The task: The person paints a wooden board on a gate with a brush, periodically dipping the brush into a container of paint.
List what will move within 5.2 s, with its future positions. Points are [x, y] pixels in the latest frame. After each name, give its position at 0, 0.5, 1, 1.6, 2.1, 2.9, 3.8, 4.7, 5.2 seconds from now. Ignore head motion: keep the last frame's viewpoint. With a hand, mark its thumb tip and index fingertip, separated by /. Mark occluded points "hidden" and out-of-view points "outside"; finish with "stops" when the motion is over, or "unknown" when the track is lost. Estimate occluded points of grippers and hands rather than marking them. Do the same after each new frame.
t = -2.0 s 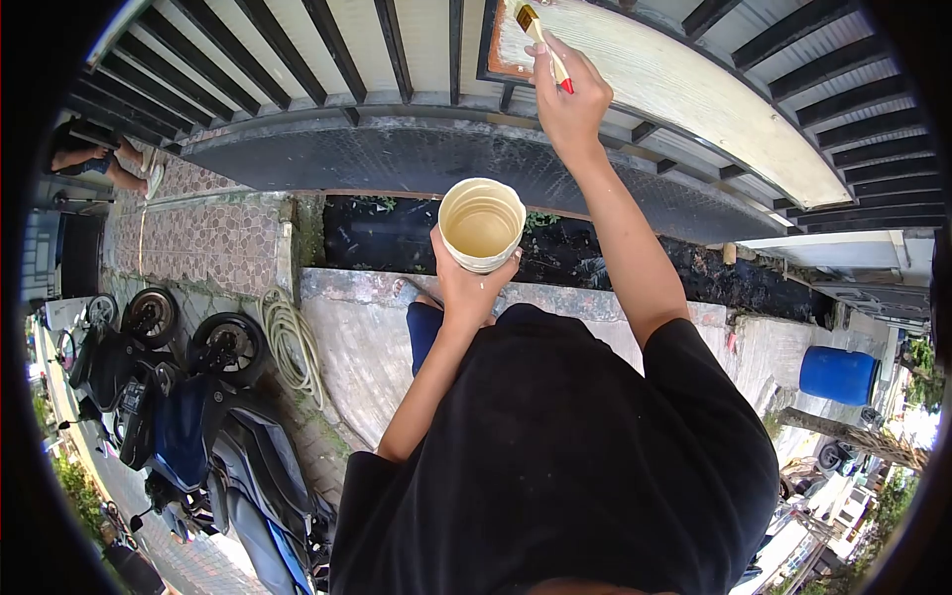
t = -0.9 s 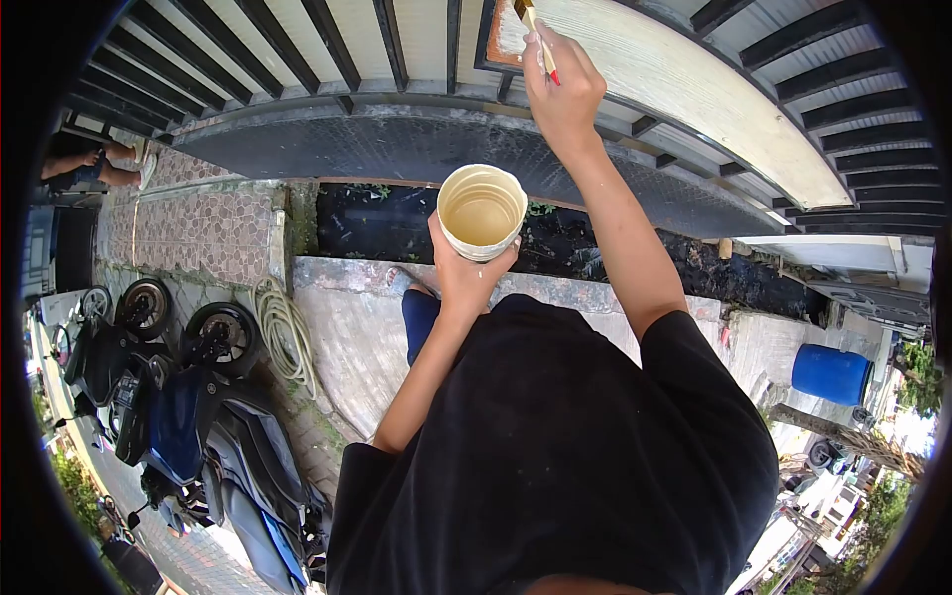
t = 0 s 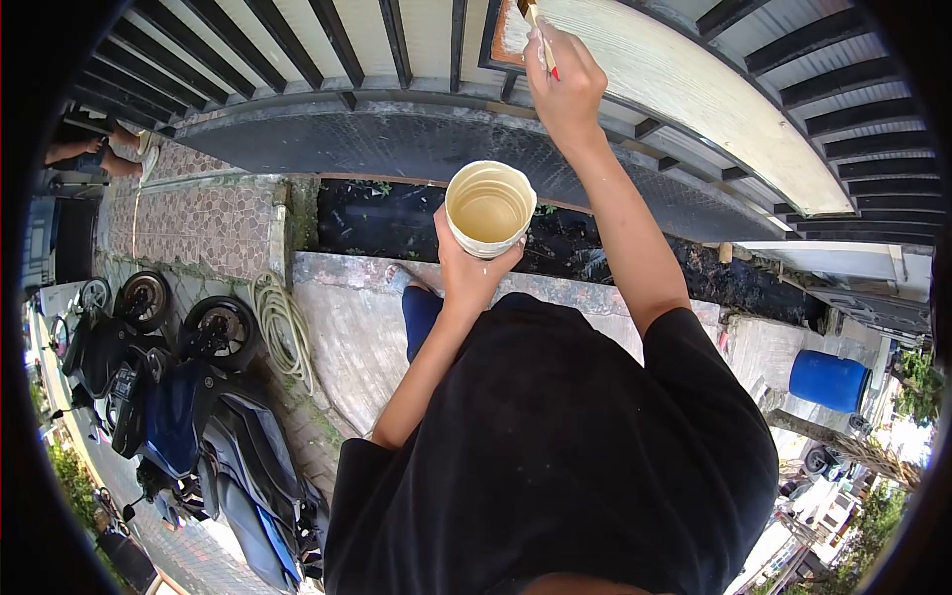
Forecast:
paintbrush with red-tipped handle: [538, 33] [527, 44] [518, 64] [538, 54] [546, 29] [555, 27] [565, 25] [570, 38] [581, 27]
right hand: [531, 39]/[540, 20] [522, 57]/[530, 39] [513, 79]/[520, 62] [535, 70]/[544, 53] [539, 36]/[547, 19] [549, 33]/[554, 18] [557, 26]/[562, 12] [569, 41]/[571, 29] [569, 21]/[572, 14]

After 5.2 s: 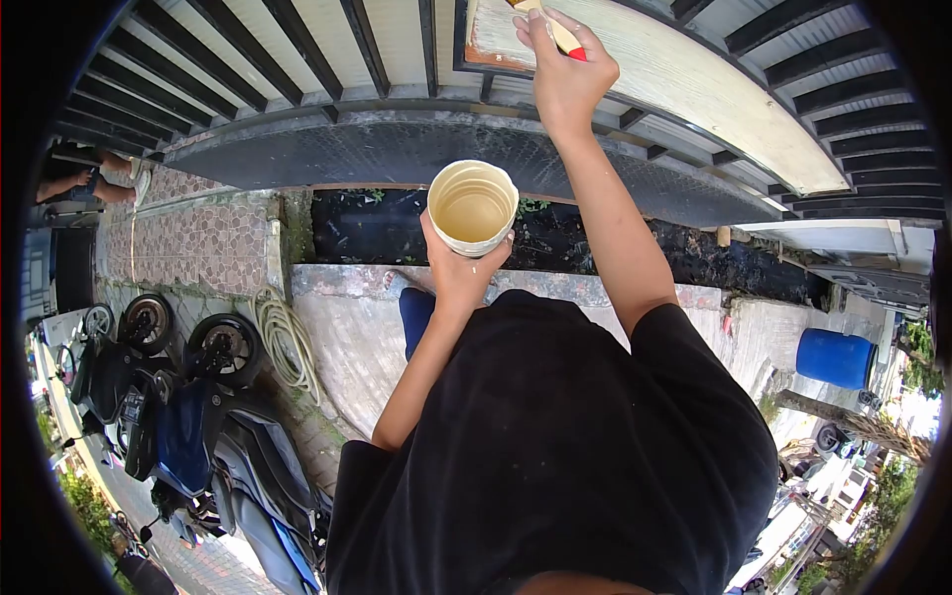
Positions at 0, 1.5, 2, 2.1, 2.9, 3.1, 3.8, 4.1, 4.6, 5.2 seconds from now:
cream plastic paint container: [473, 207] hidden hidden [477, 210] [467, 210] [458, 210] [451, 210] [448, 209] [455, 211] [459, 208]
paintbrush with red-tipped handle: [547, 22] [557, 37] [575, 37] [579, 44] [516, 31] [516, 27] [504, 32] [507, 32] [551, 15] outside
right hand: [535, 17]/[538, 9] [549, 44]/[559, 32] [571, 44]/[578, 33] [572, 47]/[578, 36] [514, 61]/[507, 41] [509, 57]/[502, 34] [490, 51]/[491, 27] [494, 46]/[497, 22] [556, 8]/[543, 0] outside

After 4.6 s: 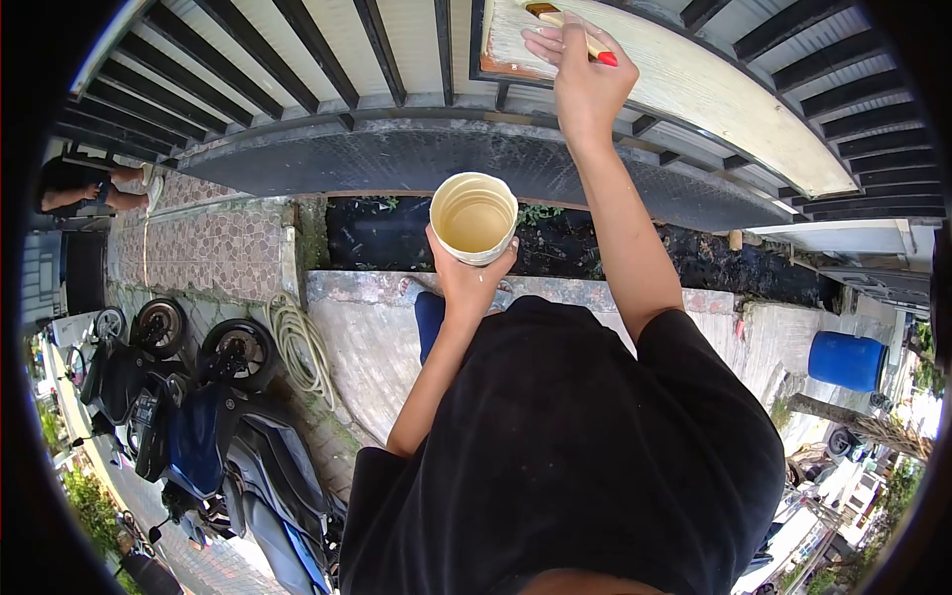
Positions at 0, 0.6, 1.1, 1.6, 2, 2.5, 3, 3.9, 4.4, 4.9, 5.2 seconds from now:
cream plastic paint container: [474, 219] [479, 216] [476, 214] [480, 212] [449, 202] [425, 190] [416, 184] [411, 189] stops
paintbrush with red-tipped handle: [567, 27] [580, 5] [561, 23] [648, 66] [526, 58] [551, 65] [594, 61] [509, 40] [502, 78] [501, 88] [515, 42]
left hand: [514, 242]/[463, 211] [514, 242]/[459, 208] [514, 239]/[458, 204] [518, 239]/[465, 203] [491, 229]/[453, 197] [465, 217]/[429, 184] [458, 212]/[423, 177] [455, 220]/[402, 178] [448, 217]/[416, 185] [450, 224]/[396, 185] [457, 227]/[402, 184]
right hand: [571, 20]/[558, 11] outside [548, 19]/[544, 9] [651, 69]/[652, 54] [522, 87]/[523, 52] [544, 88]/[549, 57] [590, 72]/[595, 48] [514, 81]/[502, 45] [501, 110]/[496, 80] [499, 100]/[501, 83] [505, 51]/[507, 36]

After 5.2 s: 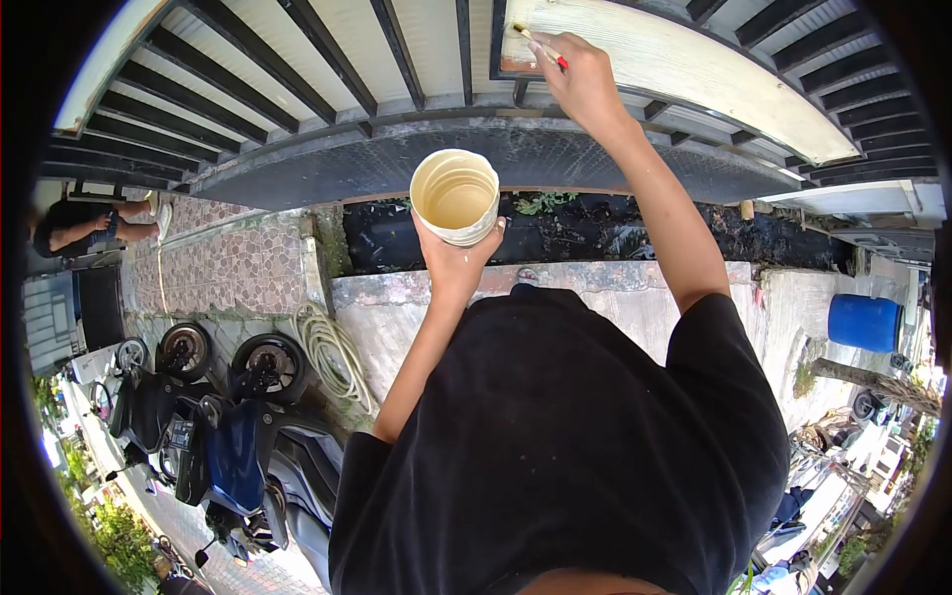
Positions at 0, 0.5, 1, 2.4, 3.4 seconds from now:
paintbrush with red-tipped handle: [538, 45] [553, 31] [558, 42] [576, 56] [617, 67]
left hand: [502, 223]/[444, 187] [500, 221]/[466, 192] [513, 221]/[480, 189] [499, 222]/[466, 194] [503, 219]/[466, 185]
right hand: [531, 54]/[530, 39] [543, 41]/[544, 26] [555, 50]/[553, 41] [573, 60]/[572, 46] [606, 71]/[610, 55]

